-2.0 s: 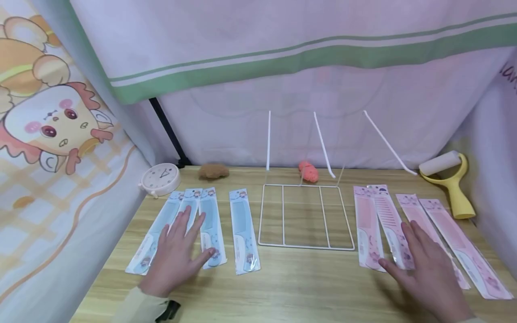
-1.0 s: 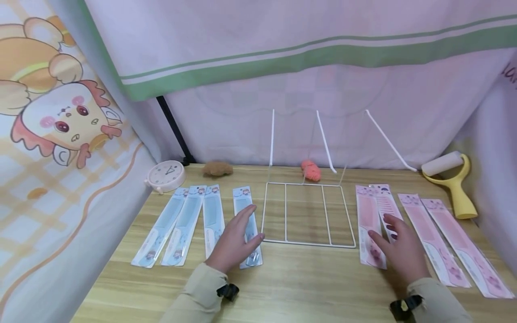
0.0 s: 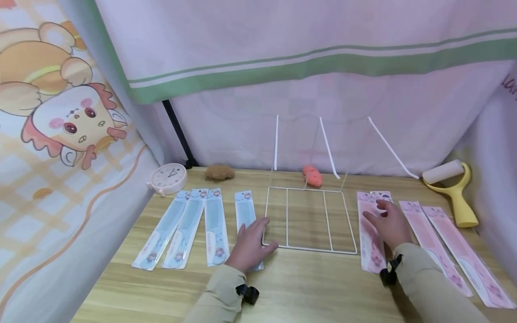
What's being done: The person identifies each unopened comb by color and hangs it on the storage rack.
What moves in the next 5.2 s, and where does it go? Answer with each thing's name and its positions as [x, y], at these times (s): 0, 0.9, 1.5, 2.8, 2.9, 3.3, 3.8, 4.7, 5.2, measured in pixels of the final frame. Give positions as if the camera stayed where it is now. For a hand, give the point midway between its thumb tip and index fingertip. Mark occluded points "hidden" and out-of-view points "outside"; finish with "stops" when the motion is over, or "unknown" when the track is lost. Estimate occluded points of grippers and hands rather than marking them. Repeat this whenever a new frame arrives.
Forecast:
packaged pink fine-tooth comb: [371, 231] [371, 231] [368, 227] [376, 236] [376, 236] [371, 237] [362, 237] [344, 231] [339, 230]
right hand: [365, 205] [364, 193] [361, 199] [366, 195] [366, 194] [365, 191] [362, 187] [347, 185] [346, 188]

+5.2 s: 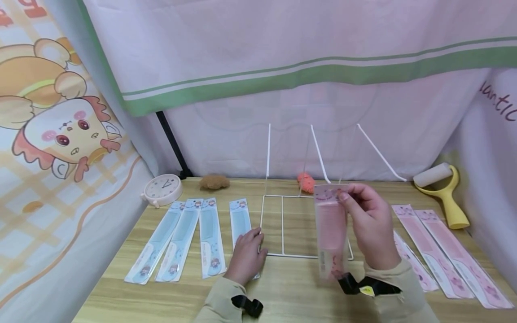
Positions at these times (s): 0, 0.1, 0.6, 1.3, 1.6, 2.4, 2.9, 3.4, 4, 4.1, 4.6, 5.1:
packaged pink fine-tooth comb: [331, 232] [331, 232] [328, 228] [322, 223] [315, 216] [315, 200] [313, 188] [309, 178] [308, 170] [308, 169] [305, 160] [305, 160]
right hand: [337, 191] [337, 191] [336, 187] [330, 183] [326, 178] [323, 163] [319, 152] [317, 142] [314, 135] [314, 135] [325, 148] [329, 163]

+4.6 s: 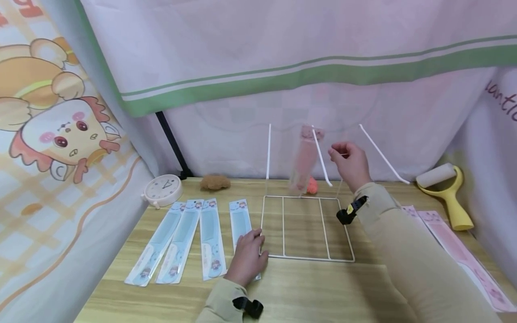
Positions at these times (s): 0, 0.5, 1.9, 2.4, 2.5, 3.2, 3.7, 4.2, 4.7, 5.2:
packaged pink wide-tooth comb: [383, 232] [383, 232] [383, 232] [383, 232] [383, 232] [386, 245] [385, 254] [376, 260] [354, 253] [339, 237]
right hand: [326, 148] [331, 164] [362, 196] [365, 205] [365, 205] [366, 209] [359, 205] [358, 204] [351, 200] [345, 196]

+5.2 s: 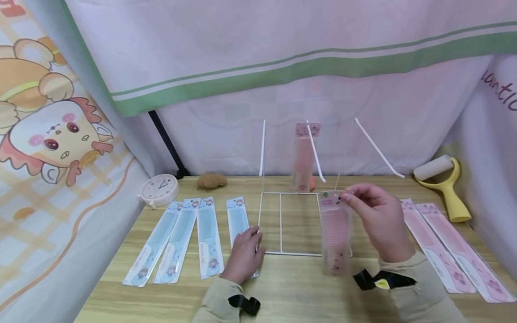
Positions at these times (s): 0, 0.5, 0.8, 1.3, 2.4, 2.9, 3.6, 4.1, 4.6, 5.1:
packaged pink wide-tooth comb: [335, 233] [326, 226] [322, 222] [319, 218] [309, 200] [307, 189] [306, 181] [307, 173] [304, 169] [301, 160]
right hand: [340, 192] [333, 185] [329, 181] [324, 178] [318, 160] [315, 151] [314, 142] [312, 134] [309, 128] [310, 128]

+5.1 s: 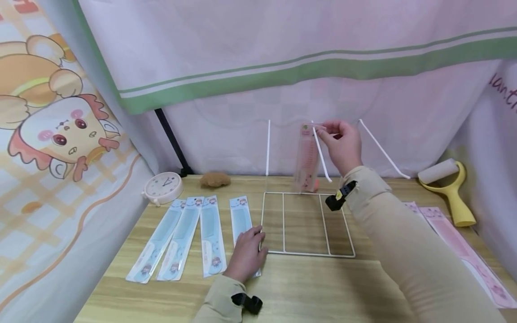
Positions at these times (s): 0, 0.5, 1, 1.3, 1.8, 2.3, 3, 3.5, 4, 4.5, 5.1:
packaged pink comb: [412, 207] [412, 207] [412, 207] [412, 207] [412, 207] [412, 207] [412, 225] [411, 242] [412, 251] [411, 256] [386, 255]
right hand: [316, 129] [330, 148] [342, 166] [360, 173] [386, 182] [398, 197] [401, 205] [389, 205] [383, 203] [369, 198] [348, 194]

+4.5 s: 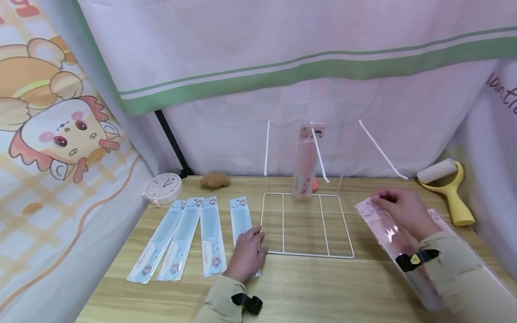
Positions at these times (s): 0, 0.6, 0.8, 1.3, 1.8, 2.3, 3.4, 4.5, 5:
packaged pink comb: [397, 250] [376, 251] [363, 244] [343, 234] [334, 225] [331, 222] [329, 209] [314, 190] [309, 179]
right hand: [368, 198] [347, 194] [340, 193] [332, 188] [332, 180] [330, 179] [324, 169] [319, 150] [318, 141]

